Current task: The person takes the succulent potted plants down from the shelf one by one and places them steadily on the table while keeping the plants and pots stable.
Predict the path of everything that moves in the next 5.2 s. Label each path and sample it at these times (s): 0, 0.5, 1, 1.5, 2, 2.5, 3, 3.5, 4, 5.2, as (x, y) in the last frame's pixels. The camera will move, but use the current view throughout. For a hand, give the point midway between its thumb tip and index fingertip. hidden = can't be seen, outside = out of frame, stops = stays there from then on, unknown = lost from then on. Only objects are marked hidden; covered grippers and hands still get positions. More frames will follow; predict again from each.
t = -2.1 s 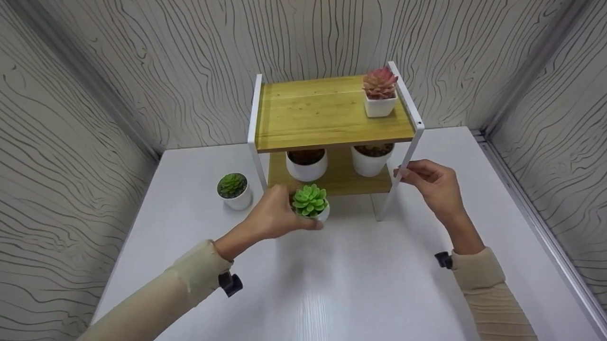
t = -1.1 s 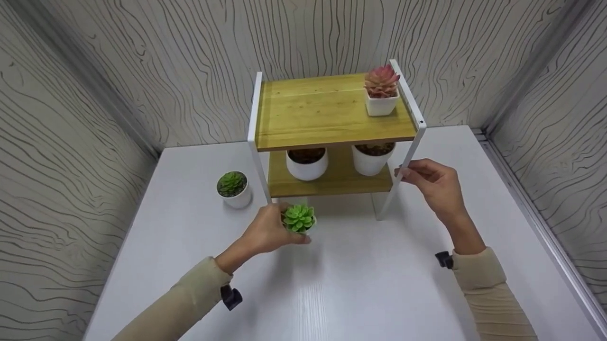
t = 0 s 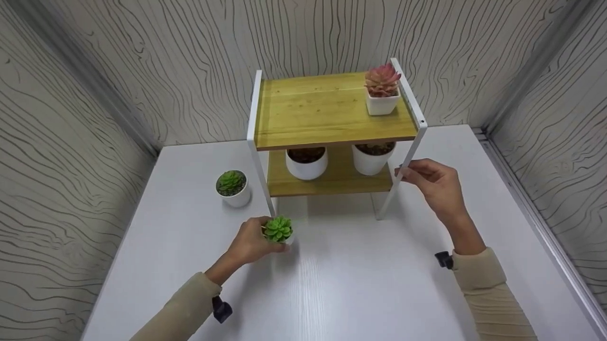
small bright green succulent in round white pot: (279, 231) (263, 227) (243, 221) (233, 215) (231, 217) (230, 221) stops
left hand: (291, 244) (276, 240) (256, 233) (245, 229) (241, 230) stops

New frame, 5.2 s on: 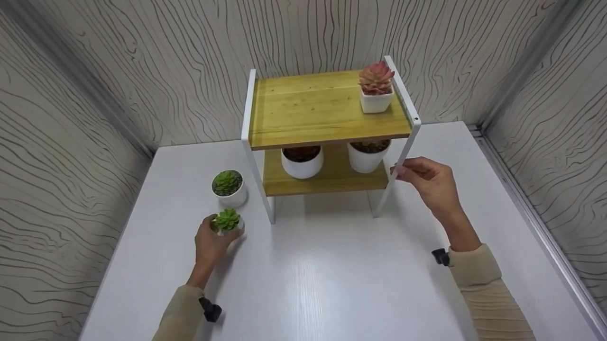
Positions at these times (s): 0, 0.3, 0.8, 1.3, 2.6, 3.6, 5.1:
left hand: (236, 231) (233, 229) (228, 219) (233, 208) (262, 194) (264, 182) (262, 179)
right hand: (404, 176) (404, 176) (407, 176) (416, 174) (423, 170) (434, 147) (391, 118)

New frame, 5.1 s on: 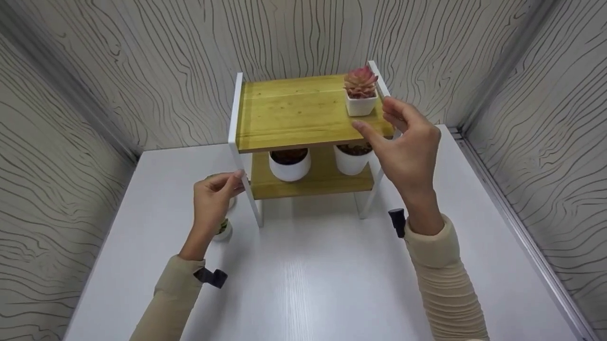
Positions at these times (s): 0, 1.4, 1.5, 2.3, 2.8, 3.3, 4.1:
pink succulent in square white pot: (360, 92) (361, 90) (361, 91) (359, 89) (357, 88) (352, 88) (348, 89)
right hand: (375, 121) (365, 107) (364, 107) (361, 106) (362, 105) (357, 106) (353, 110)

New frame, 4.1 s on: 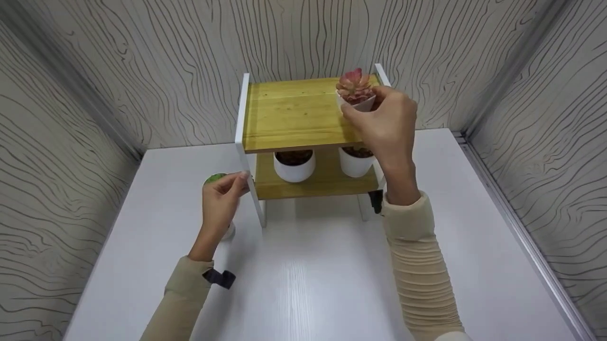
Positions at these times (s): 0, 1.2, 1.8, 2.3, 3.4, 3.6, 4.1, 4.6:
pink succulent in square white pot: (356, 92) (362, 109) (366, 120) (370, 133) (368, 160) (370, 164) (378, 172) (388, 179)
right hand: (360, 112) (366, 124) (372, 136) (378, 147) (377, 174) (379, 177) (386, 186) (396, 193)

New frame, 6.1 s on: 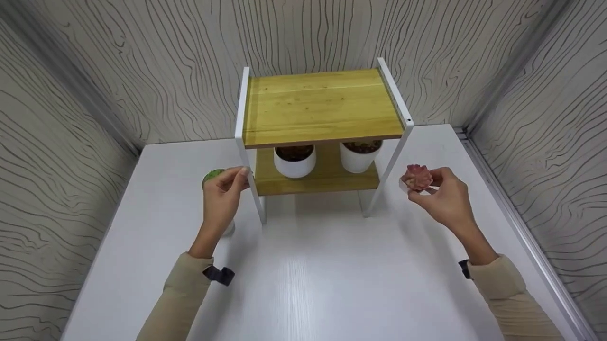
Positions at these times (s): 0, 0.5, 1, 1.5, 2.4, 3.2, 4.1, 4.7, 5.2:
right hand: (426, 192) (427, 189) (420, 184) (415, 187) (413, 186) (411, 191) (415, 188) (426, 190) (429, 183)

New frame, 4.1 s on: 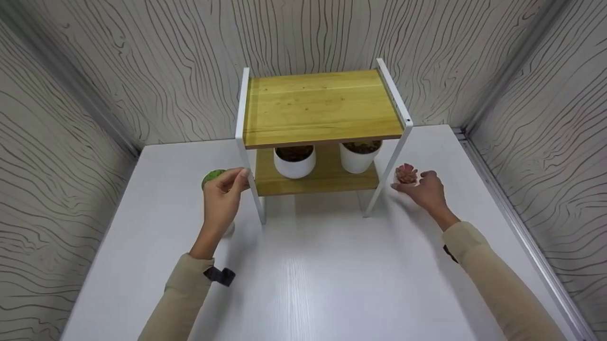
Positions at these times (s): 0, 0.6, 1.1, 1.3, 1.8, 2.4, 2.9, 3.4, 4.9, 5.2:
left hand: (256, 179) (257, 180) (257, 182) (257, 184) (252, 189) (279, 193) (295, 189) (305, 183) (306, 156) (309, 157)
right hand: (415, 188) (425, 190) (428, 183) (418, 183) (413, 174) (406, 170) (405, 163) (401, 162) stops

